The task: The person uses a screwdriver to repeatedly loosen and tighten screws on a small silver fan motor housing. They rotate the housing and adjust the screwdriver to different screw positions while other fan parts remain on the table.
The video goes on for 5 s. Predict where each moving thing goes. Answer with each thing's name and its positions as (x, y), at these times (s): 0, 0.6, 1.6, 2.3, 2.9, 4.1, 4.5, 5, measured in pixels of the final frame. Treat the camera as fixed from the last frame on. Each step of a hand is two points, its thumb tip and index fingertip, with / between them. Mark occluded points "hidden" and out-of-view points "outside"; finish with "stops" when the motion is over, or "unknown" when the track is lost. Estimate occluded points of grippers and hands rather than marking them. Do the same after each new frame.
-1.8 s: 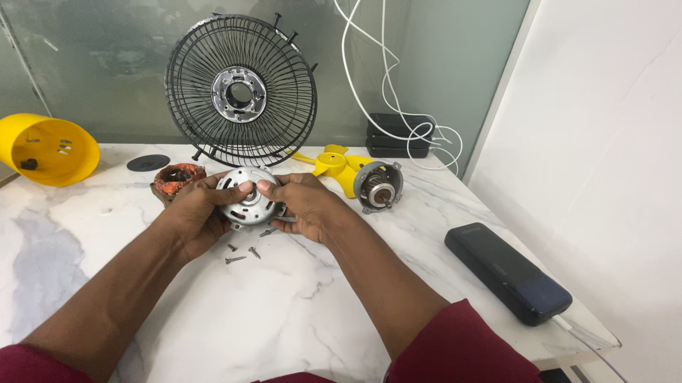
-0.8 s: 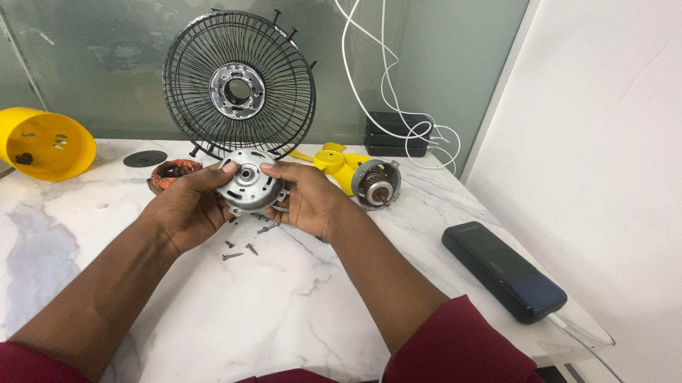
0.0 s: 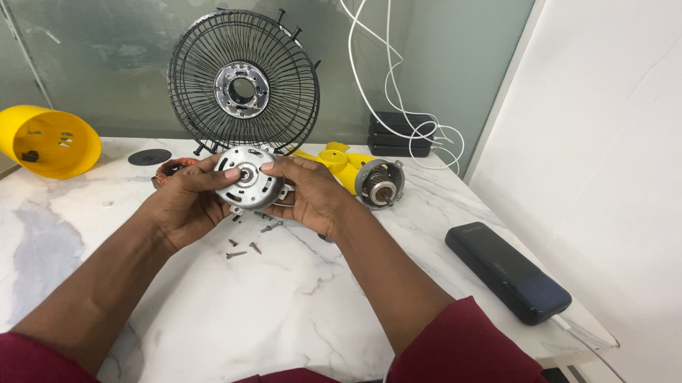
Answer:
silver motor housing cover: (248, 179) (249, 185) (252, 178) (258, 177) (259, 185) (250, 169) (252, 173) (249, 193)
left hand: (235, 171)/(245, 158) (240, 178)/(249, 161) (241, 168)/(248, 154) (248, 173)/(249, 158) (243, 169)/(256, 164) (241, 164)/(247, 166) (242, 166)/(247, 169) (245, 180)/(246, 163)
right hand: (265, 166)/(261, 166) (265, 177)/(266, 178) (248, 179)/(263, 159) (261, 171)/(272, 158) (261, 180)/(275, 164) (266, 167)/(275, 154) (268, 168)/(276, 154) (265, 186)/(267, 164)

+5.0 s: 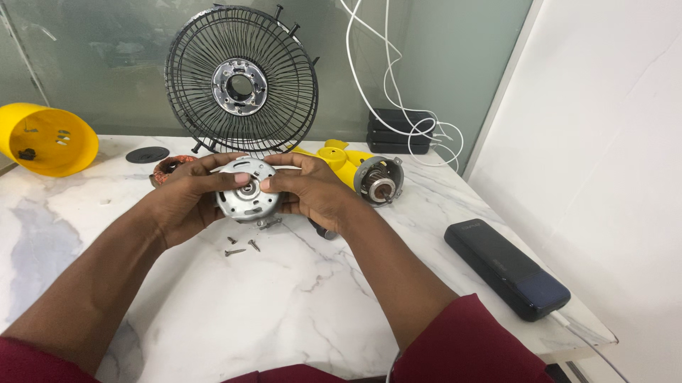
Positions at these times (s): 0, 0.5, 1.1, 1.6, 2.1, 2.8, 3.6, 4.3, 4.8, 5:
silver motor housing cover: (248, 190) (251, 191) (230, 187) (230, 191) (229, 187) (226, 177) stops
red and black screwdriver: (321, 227) (321, 227) (299, 195) (311, 158) (305, 138) (297, 143) (300, 138) (297, 140) (296, 141) (319, 115)
left hand: (244, 178)/(245, 160) (253, 193)/(250, 166) (232, 182)/(210, 171) (237, 185)/(214, 171) (241, 187)/(220, 170) (242, 184)/(213, 155) (234, 187)/(208, 151) (228, 168)/(209, 162) (227, 165)/(205, 160) (227, 165)/(211, 160)
right hand: (264, 183)/(267, 161) (263, 186)/(266, 160) (287, 203)/(308, 179) (307, 143)/(314, 134) (297, 133)/(316, 120) (278, 136)/(292, 130) (284, 132)/(298, 123) (277, 136)/(292, 128) (277, 133)/(291, 126) (301, 113)/(313, 107)

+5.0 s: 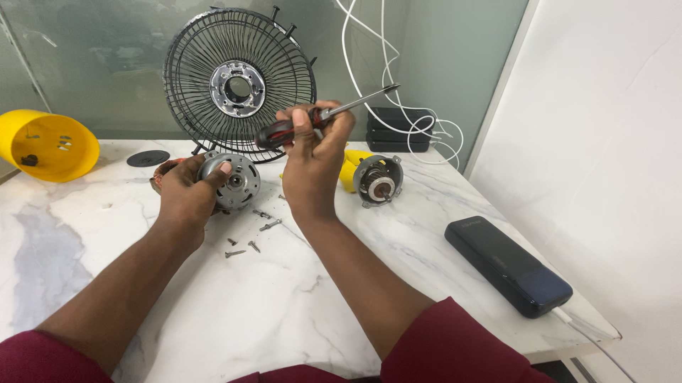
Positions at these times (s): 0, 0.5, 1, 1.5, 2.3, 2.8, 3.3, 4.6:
silver motor housing cover: (230, 182) (234, 183) (232, 184) (233, 185) (248, 180) (249, 182) stops
red and black screwdriver: (318, 117) (304, 111) (300, 105) (298, 112) (290, 188) (290, 188) (290, 189) (290, 204)
left hand: (229, 167)/(213, 162) (229, 170)/(212, 167) (229, 168)/(215, 162) (229, 170)/(217, 164) (237, 161)/(242, 158) stops
right hand: (301, 115)/(313, 109) (281, 111)/(296, 104) (276, 103)/(293, 96) (275, 113)/(292, 105) (253, 161)/(269, 162) (252, 171)/(268, 163) stops

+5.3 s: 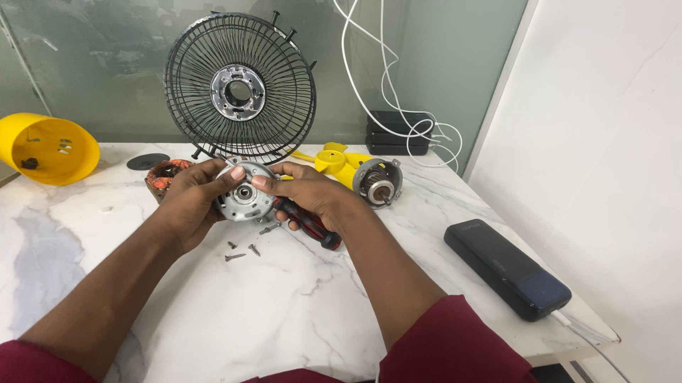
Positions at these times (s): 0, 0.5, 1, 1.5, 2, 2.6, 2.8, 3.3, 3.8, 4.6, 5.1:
red and black screwdriver: (288, 209) (286, 209) (280, 210) (284, 210) (296, 214) (272, 184) (273, 182) (294, 199) (294, 201) (284, 207) (294, 208)
right hand: (254, 180)/(263, 181) (250, 179)/(260, 187) (249, 179)/(258, 192) (253, 176)/(260, 190) (271, 160)/(265, 181) (249, 178)/(243, 158) (249, 176)/(244, 160) (259, 166)/(261, 170) (257, 170)/(264, 187) (248, 181)/(262, 188) (258, 172)/(264, 191)

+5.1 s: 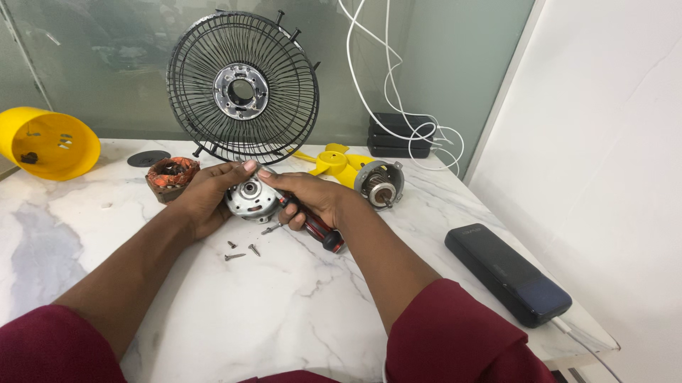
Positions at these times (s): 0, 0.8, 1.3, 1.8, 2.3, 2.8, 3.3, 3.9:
right hand: (261, 171)/(267, 190) (259, 171)/(267, 194) (259, 173)/(270, 195) (259, 171)/(271, 196) (256, 173)/(265, 195) (252, 177)/(267, 198) (283, 166)/(273, 178) (263, 179)/(258, 160)

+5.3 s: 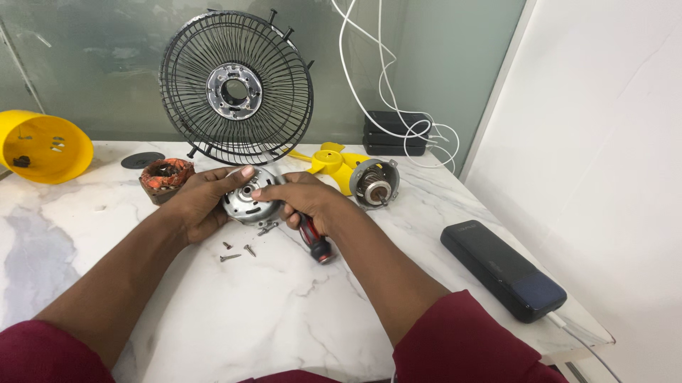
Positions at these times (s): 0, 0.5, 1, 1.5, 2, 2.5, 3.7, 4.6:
silver motor housing cover: (252, 195) (251, 194) (256, 176) (254, 185) (254, 195) (262, 176) (244, 195) (248, 197)
red and black screwdriver: (306, 221) (299, 215) (297, 209) (300, 212) (304, 213) (301, 206) (300, 189) (292, 196)
left hand: (247, 172)/(253, 179) (248, 166)/(255, 172) (250, 164)/(251, 165) (251, 183)/(248, 168) (249, 185)/(253, 177) (261, 175)/(254, 166) (242, 184)/(246, 178) (247, 191)/(253, 173)
right hand: (251, 197)/(269, 196) (256, 194)/(275, 190) (262, 179)/(280, 181) (263, 167)/(275, 181) (260, 183)/(273, 187) (271, 167)/(282, 175) (283, 162)/(280, 157) (276, 155)/(267, 166)

